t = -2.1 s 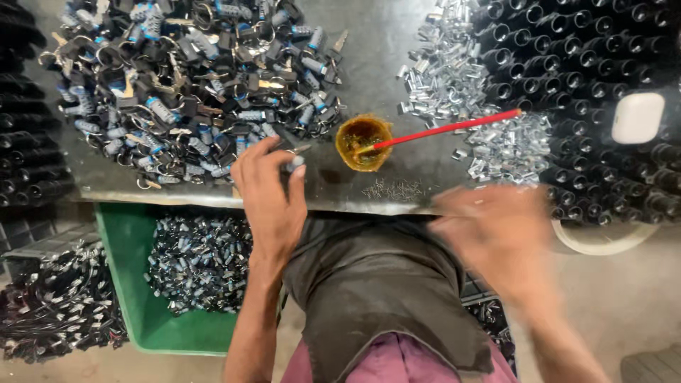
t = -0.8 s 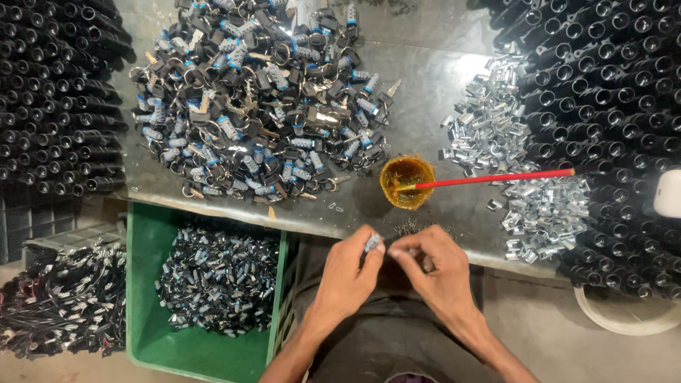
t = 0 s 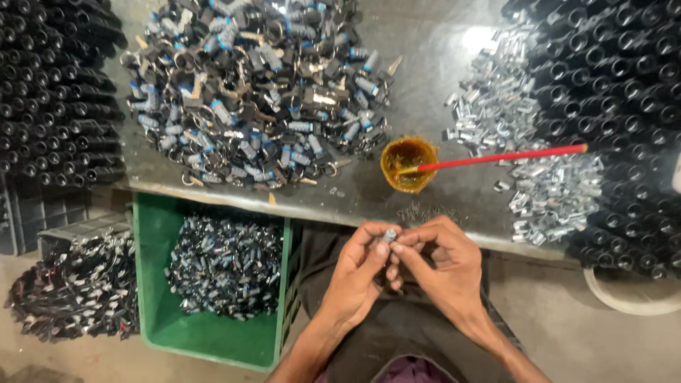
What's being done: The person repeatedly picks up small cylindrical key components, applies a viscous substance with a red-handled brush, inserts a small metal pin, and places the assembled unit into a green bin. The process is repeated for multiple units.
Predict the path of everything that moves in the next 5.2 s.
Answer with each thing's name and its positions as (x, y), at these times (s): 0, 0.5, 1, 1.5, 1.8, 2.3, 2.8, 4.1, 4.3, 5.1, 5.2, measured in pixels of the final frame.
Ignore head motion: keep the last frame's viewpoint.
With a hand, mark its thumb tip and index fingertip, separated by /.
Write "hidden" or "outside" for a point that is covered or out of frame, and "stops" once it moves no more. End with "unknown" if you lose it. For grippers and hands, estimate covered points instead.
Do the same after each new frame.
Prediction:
red-handled brush: (493, 159) (493, 159) (509, 197) (479, 190) (479, 190) (479, 190) (479, 190) (489, 208) (462, 199) stops
gray lock cylinder with key: (389, 237) (376, 227) (386, 191) hidden hidden hidden hidden hidden hidden hidden hidden
gray lock cylinder with key: hidden hidden hidden hidden hidden (324, 178) (393, 246) (382, 197) (305, 261) hidden hidden
gray lock cylinder with key: hidden hidden hidden hidden hidden hidden hidden hidden hidden (328, 162) (333, 205)
left hand: (384, 245)/(392, 235) (368, 239)/(375, 225) (371, 198)/(383, 194) (279, 257)/(280, 246) (338, 168)/(333, 161) (332, 187)/(336, 175) (386, 251)/(397, 241) (362, 205)/(374, 202) (294, 253)/(304, 238) (332, 166)/(335, 160) (328, 201)/(347, 199)
right hand: (400, 248)/(404, 242) (461, 204)/(487, 164) (522, 194)/(518, 191) (405, 249)/(401, 224) (387, 230)/(389, 204) (392, 241)/(391, 232) (405, 256)/(410, 249) (517, 206)/(519, 199) (440, 246)/(442, 222) (393, 241)/(398, 234) (406, 241)/(411, 238)

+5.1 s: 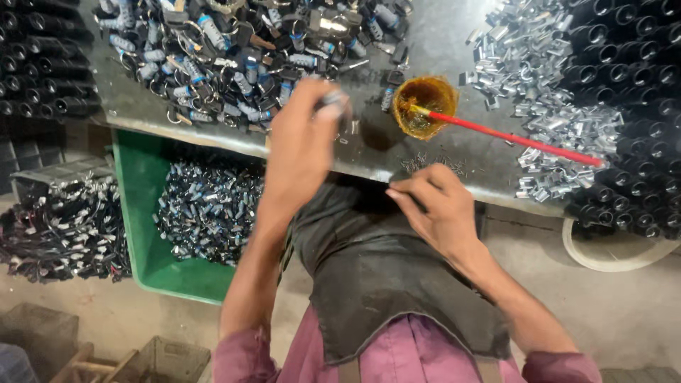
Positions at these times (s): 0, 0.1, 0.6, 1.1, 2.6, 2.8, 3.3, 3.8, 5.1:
red-handled brush: (505, 136) (505, 136) (505, 136) (505, 136) (505, 136) (505, 136) (505, 136) (505, 136) (530, 144)
gray lock cylinder with key: (333, 102) (338, 150) (389, 193) (395, 199) hidden hidden hidden hidden hidden
gray lock cylinder with key: (387, 99) (387, 99) (387, 99) (387, 99) (387, 99) (385, 95) (317, 164) (368, 193) (393, 136)
left hand: (338, 107)/(341, 101) (332, 146)/(352, 145) (383, 200)/(393, 188) (384, 201)/(401, 195) (335, 156)/(322, 141) (382, 115)/(372, 94) (308, 146)/(323, 163) (366, 193)/(385, 174) (376, 147)/(388, 142)
right hand: (395, 193)/(401, 187) (409, 194)/(414, 190) (399, 203)/(407, 201) (403, 210)/(413, 204) (446, 182)/(443, 163) (429, 185)/(428, 164) (382, 190)/(388, 154) (398, 204)/(401, 195) (539, 137)/(536, 131)

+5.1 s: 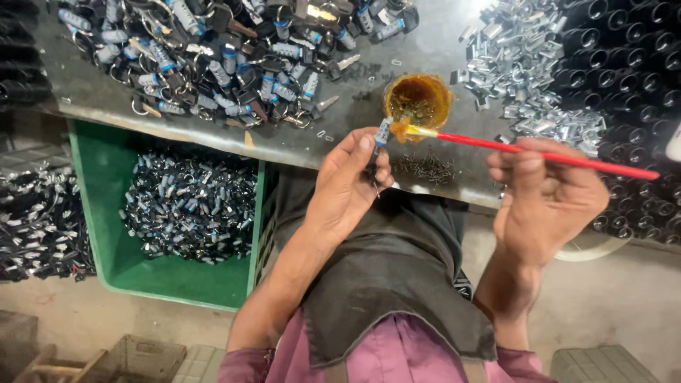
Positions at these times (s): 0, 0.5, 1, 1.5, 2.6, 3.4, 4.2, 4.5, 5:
red-handled brush: (528, 152) (521, 122) (524, 110) (524, 110) (524, 110) (524, 110) (524, 110) (518, 118) (533, 155)
gray lock cylinder with key: (389, 30) (389, 30) (379, 21) (320, 163) (361, 174) (364, 176) (379, 202) (375, 147) (380, 143)
left hand: (363, 145)/(375, 140) (246, 171)/(228, 170) (363, 34)/(371, 10) (315, 166)/(326, 159) (379, 181)/(377, 174) (360, 186)/(373, 169) (366, 207)/(383, 193) (358, 156)/(369, 149) (362, 152)/(378, 147)
right hand: (530, 142)/(527, 135) (476, 134)/(473, 122) (416, 195)/(420, 173) (369, 186)/(379, 150) (392, 183)/(397, 175) (402, 194)/(409, 187) (415, 193)/(440, 156) (498, 122)/(497, 115) (518, 140)/(517, 133)

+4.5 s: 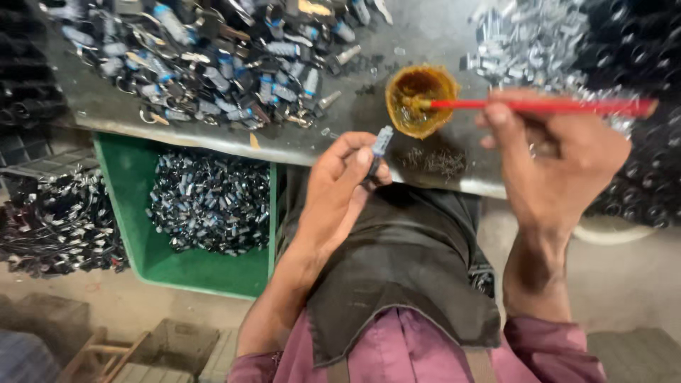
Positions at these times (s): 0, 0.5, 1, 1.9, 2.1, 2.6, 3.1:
red-handled brush: (534, 106) (551, 145) (539, 102) (539, 102) (539, 102) (539, 102) (558, 132)
gray lock cylinder with key: hidden hidden hidden (390, 189) (391, 193) (394, 205) (392, 127)
left hand: (364, 152)/(376, 144) (367, 148)/(385, 142) (280, 160)/(272, 153) (382, 202)/(390, 184) (383, 206)/(395, 187) (378, 212)/(396, 193) (371, 138)/(388, 133)
right hand: (512, 111)/(511, 102) (534, 130)/(533, 122) (381, 181)/(376, 150) (401, 197)/(411, 191) (403, 201)/(410, 197) (403, 214)/(427, 170) (551, 123)/(553, 114)

